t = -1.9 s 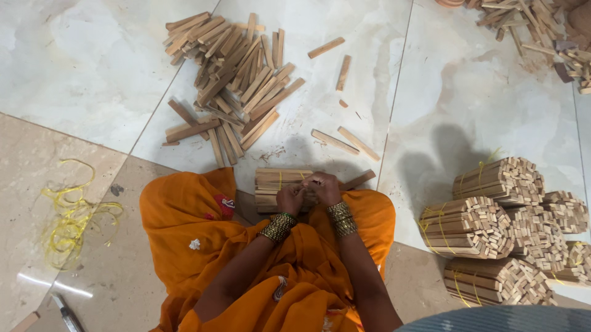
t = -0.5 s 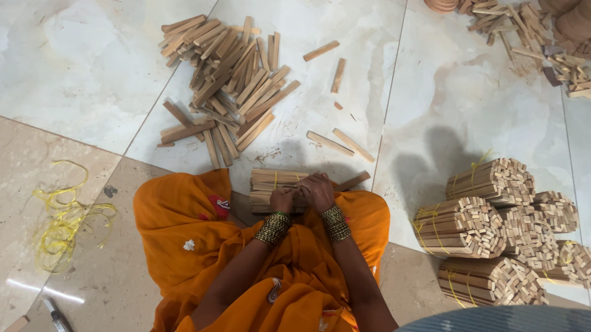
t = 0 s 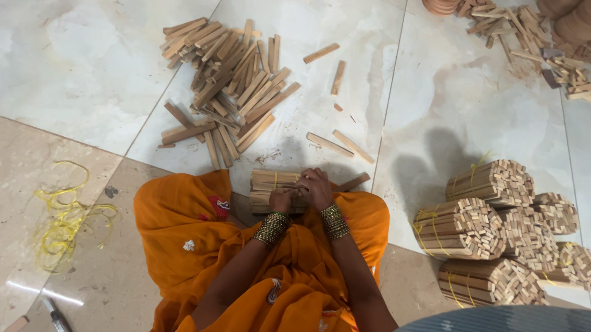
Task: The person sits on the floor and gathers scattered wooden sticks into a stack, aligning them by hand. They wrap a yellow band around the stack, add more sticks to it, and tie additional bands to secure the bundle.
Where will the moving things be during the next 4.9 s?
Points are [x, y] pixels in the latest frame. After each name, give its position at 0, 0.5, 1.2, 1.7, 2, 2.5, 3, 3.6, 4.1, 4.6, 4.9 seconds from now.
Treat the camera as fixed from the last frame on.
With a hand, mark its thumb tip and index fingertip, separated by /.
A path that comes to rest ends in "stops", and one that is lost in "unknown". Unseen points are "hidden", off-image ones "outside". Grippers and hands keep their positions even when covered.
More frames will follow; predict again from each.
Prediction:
bundle of wooden sticks: [280, 191] [281, 191] [282, 192] [281, 192] [282, 191] [281, 192] [280, 192] [281, 193] [267, 189] stops
yellow tying band: [297, 181] [297, 184] [300, 185] [297, 186] [299, 185] [298, 184] [304, 182] [295, 186] [279, 168] stops
left hand: [299, 188]/[300, 190] [300, 186]/[302, 188] [294, 194]/[294, 193] [290, 196]/[291, 191] [294, 188]/[293, 184] [292, 187]/[294, 182] [301, 200]/[301, 193] [301, 173]/[297, 175] [284, 162]/[278, 159] [277, 158]/[271, 156] [275, 159]/[271, 158]
right hand: [299, 188]/[297, 186] [300, 187]/[299, 183] [304, 176]/[305, 176] [301, 181]/[305, 182] [302, 179]/[303, 179] [302, 174]/[304, 175] [302, 177]/[305, 176] [305, 161]/[304, 163] [278, 163]/[281, 157] [277, 169]/[282, 169] [281, 173]/[283, 175]

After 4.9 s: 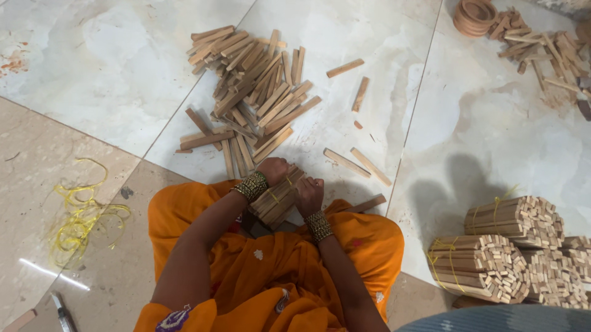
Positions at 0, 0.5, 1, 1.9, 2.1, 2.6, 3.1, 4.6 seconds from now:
bundle of wooden sticks: [277, 196] [277, 199] [274, 206] [298, 190] [297, 187] [301, 214] [300, 211] [298, 206]
yellow tying band: [289, 182] [288, 183] [287, 192] [315, 184] [313, 184] [314, 199] [310, 196] [318, 194]
left hand: [289, 171]/[285, 169] [285, 175]/[283, 175] [282, 188]/[282, 188] [317, 171]/[309, 170] [315, 169]/[311, 168] [313, 196]/[311, 196] [311, 195]/[307, 198] [317, 194]/[312, 199]
right hand: [295, 185]/[296, 188] [297, 188]/[299, 189] [294, 194]/[297, 193] [317, 187]/[320, 189] [316, 189]/[319, 189] [318, 191]/[322, 194] [317, 199]/[318, 196] [316, 191]/[317, 191]

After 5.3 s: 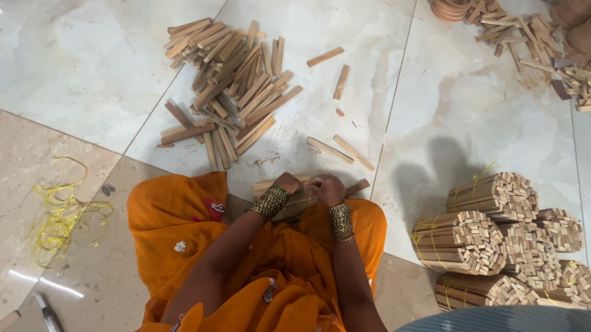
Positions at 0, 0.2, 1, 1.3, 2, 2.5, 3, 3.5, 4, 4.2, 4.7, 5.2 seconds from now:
bundle of wooden sticks: [287, 197] [288, 199] [289, 197] [289, 198] [283, 176] [285, 180] [288, 197] [285, 193] [288, 192] [292, 189] [284, 186] [280, 184]
yellow tying band: [306, 188] [305, 188] [303, 186] [304, 187] [284, 157] [285, 156] [279, 169] hidden hidden hidden hidden hidden
light wooden stick: [330, 150] [330, 150] [330, 150] [330, 150] [330, 150] [330, 150] [330, 150] [330, 150] [330, 150] [330, 150] [330, 150] [349, 148]
left hand: [306, 184]/[305, 185] [312, 184]/[309, 184] [302, 182]/[300, 181] [299, 181]/[297, 178] [267, 164]/[263, 177] [281, 160]/[268, 170] [276, 179]/[293, 187] [262, 178]/[259, 174] [288, 173]/[291, 154] [290, 175]/[289, 155] [284, 176]/[280, 157] [274, 179]/[264, 150]
right hand: [308, 185]/[312, 183] [306, 188]/[310, 187] [306, 196]/[314, 194] [311, 193]/[318, 192] [294, 177]/[296, 174] [301, 164]/[291, 174] [308, 182]/[297, 190] [308, 187]/[306, 174] [287, 172]/[302, 149] [312, 160]/[315, 146] [323, 159]/[329, 135] [350, 141]/[365, 133]

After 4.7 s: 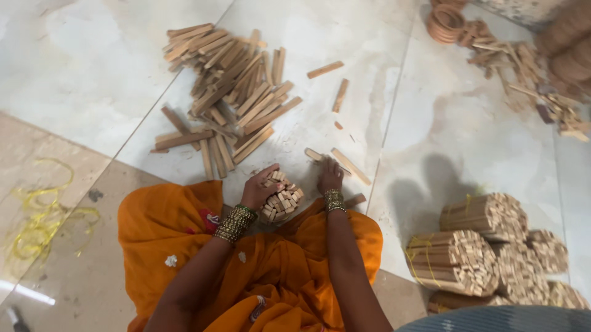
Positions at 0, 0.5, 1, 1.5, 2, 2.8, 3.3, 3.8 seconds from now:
light wooden stick: [326, 162] [345, 161] [299, 179] [299, 181] [290, 181] [297, 179] [286, 182] hidden
left hand: [279, 187]/[276, 167] [270, 189]/[261, 159] [275, 190]/[273, 167] [276, 185]/[267, 176] [277, 187]/[273, 178] [281, 188]/[271, 170] stops
right hand: [318, 170]/[325, 147] [346, 154]/[362, 147] [302, 179]/[329, 162] [303, 181]/[319, 167] [296, 183]/[299, 167] [301, 180]/[314, 164] [287, 178]/[287, 157] [298, 177]/[298, 153]

